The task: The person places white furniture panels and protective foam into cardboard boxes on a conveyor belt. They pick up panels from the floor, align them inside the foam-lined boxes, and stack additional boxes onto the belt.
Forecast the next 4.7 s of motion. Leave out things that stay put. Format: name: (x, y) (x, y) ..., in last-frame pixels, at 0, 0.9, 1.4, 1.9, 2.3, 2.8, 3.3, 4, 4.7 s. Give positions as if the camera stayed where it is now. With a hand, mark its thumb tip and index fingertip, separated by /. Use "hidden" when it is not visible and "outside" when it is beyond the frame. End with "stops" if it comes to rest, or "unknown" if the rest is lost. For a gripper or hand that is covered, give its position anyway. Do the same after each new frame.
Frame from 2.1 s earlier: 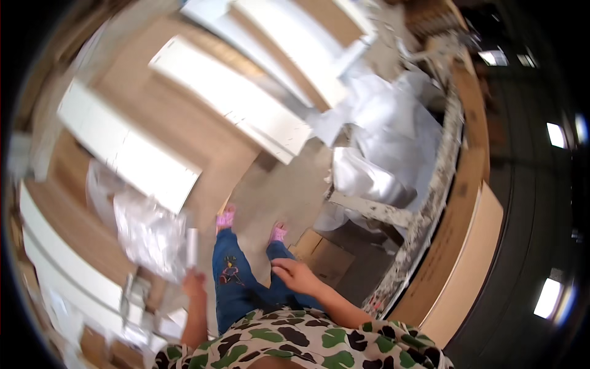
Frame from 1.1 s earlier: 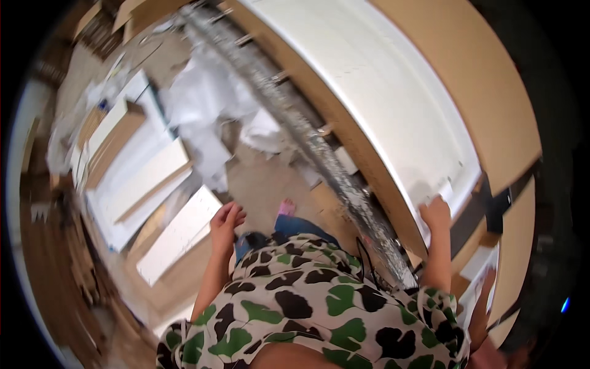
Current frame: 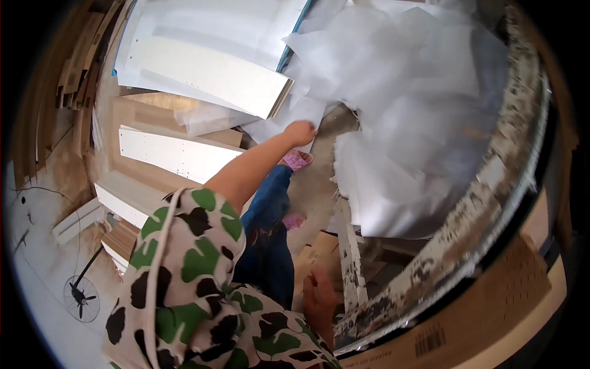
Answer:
translucent white foam sheet: (313, 88) (351, 107) (392, 271) (361, 327) (347, 311) (329, 235) (340, 241) (308, 331) (330, 330)
left hand: (317, 133)/(311, 133) (323, 202)/(342, 195) (329, 281)/(358, 264) (322, 318)/(351, 306) (350, 309)/(349, 307) unknown
right hand: (308, 280)/(313, 271) (352, 228)/(357, 219) (339, 299)/(359, 293) (346, 316)/(343, 311) (340, 312)/(336, 306) (282, 275)/(283, 279) (280, 334)/(282, 331) outside (306, 359)/(309, 360)

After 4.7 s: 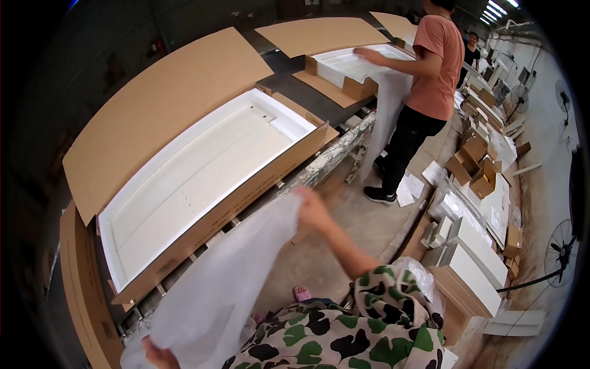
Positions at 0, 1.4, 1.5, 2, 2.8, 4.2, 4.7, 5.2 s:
translucent white foam sheet: (226, 281) (206, 177) (205, 179) (201, 192) (226, 211) (215, 208) (226, 192) (160, 155)
left hand: (152, 339)/(147, 337) (127, 187)/(115, 174) (134, 185)/(122, 173) (147, 205)/(138, 188) (122, 288)/(115, 293) (124, 249)/(118, 258) (127, 239)/(121, 246) (123, 254)/(121, 251)
right hand: (288, 204)/(288, 196) (289, 79)/(290, 73) (287, 84)/(287, 77) (284, 101)/(290, 95) (386, 152)/(392, 155) (296, 120)/(301, 122) (302, 119)/(310, 115) (272, 146)/(272, 142)

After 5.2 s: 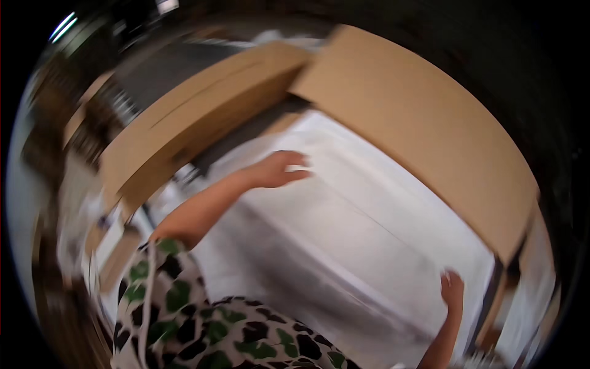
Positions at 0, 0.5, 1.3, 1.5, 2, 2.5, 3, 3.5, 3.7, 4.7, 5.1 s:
long printed cardboard box with foam lining: (203, 111) (224, 129) (266, 108) (282, 100) (288, 100) (281, 101) (275, 106) (281, 114) (276, 122) (274, 130) (274, 130)
left hand: (305, 173)/(304, 165) (211, 167)/(209, 158) (213, 140)/(212, 132) (205, 133)/(204, 122) (246, 122)/(241, 115) (198, 96)/(198, 89) (233, 110)/(229, 107) (223, 100)/(227, 93) (226, 67)/(227, 63) (233, 102)/(237, 93) (216, 113)/(215, 109)
right hand: (444, 279)/(446, 275) (359, 192)/(359, 186) (303, 225)/(303, 226) (305, 221)/(306, 222) (297, 218)/(300, 219) (290, 237)/(288, 238) (318, 147)/(317, 150) (315, 130)/(316, 127) (286, 116)/(288, 115) (277, 125)/(288, 112) (274, 141)/(282, 136)

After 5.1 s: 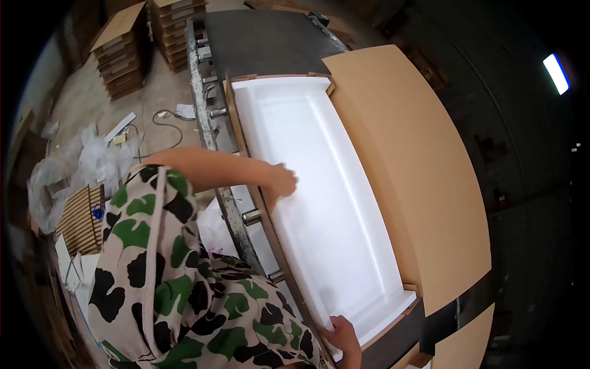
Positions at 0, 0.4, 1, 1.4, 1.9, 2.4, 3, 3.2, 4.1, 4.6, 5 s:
long white drilled panels (pair): outside outside outside outside outside outside outside outside outside outside (167, 356)
left hand: (271, 213)/(274, 195) (278, 215)/(263, 191) (290, 214)/(268, 199) (294, 207)/(292, 198) (308, 340)/(310, 343) outside outside outside outside outside (179, 357)/(185, 356)
right hand: (321, 327)/(332, 320) (367, 263)/(384, 251) (398, 248)/(411, 239) (394, 266)/(411, 258) outside outside (187, 366)/(183, 361) outside (228, 365)/(227, 359) (211, 366)/(215, 363) (207, 343)/(206, 337)

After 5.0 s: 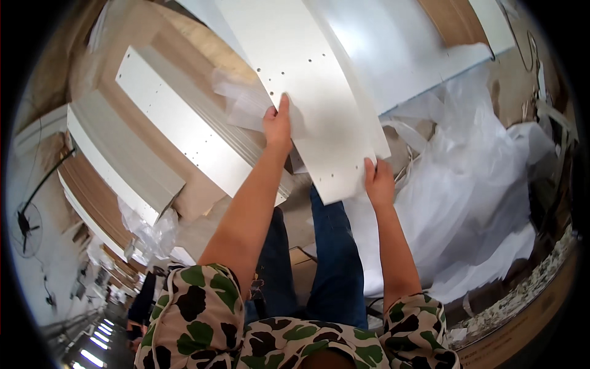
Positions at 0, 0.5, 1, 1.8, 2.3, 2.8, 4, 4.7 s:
long white drilled panels (pair): (295, 78) (301, 81) (325, 152) hidden outside (474, 358) (472, 338) (467, 335)
left hand: (289, 99)/(292, 109) (299, 125)/(293, 135) (315, 205)/(322, 206) unknown
right hand: (366, 164)/(376, 158) (353, 172)/(372, 161) (382, 260)/(378, 251) outside outside outside (418, 354)/(424, 358) outside

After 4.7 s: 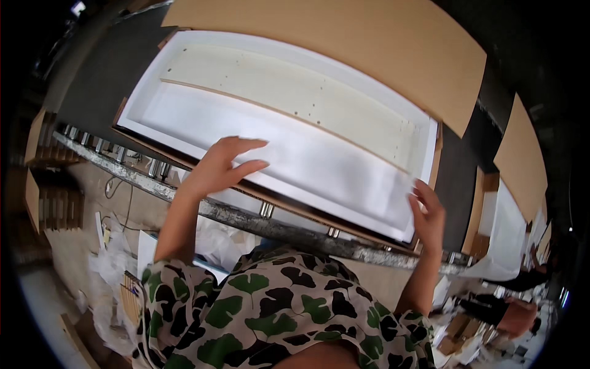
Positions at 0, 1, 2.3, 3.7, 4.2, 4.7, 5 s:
long white drilled panel: hidden (417, 363) (417, 363) (415, 362) outside outside (395, 368)
left hand: (256, 160)/(257, 143) (380, 309)/(386, 298) (446, 332)/(445, 330) (432, 345)/(433, 341) (426, 355)/(425, 352) (416, 349)/(417, 349) (414, 349)/(416, 346)
right hand: (413, 195)/(420, 181) (348, 335)/(344, 335) (391, 333)/(386, 332) (425, 347)/(420, 344) (416, 361)/(415, 357) (402, 355)/(398, 354) (404, 353)/(398, 353)

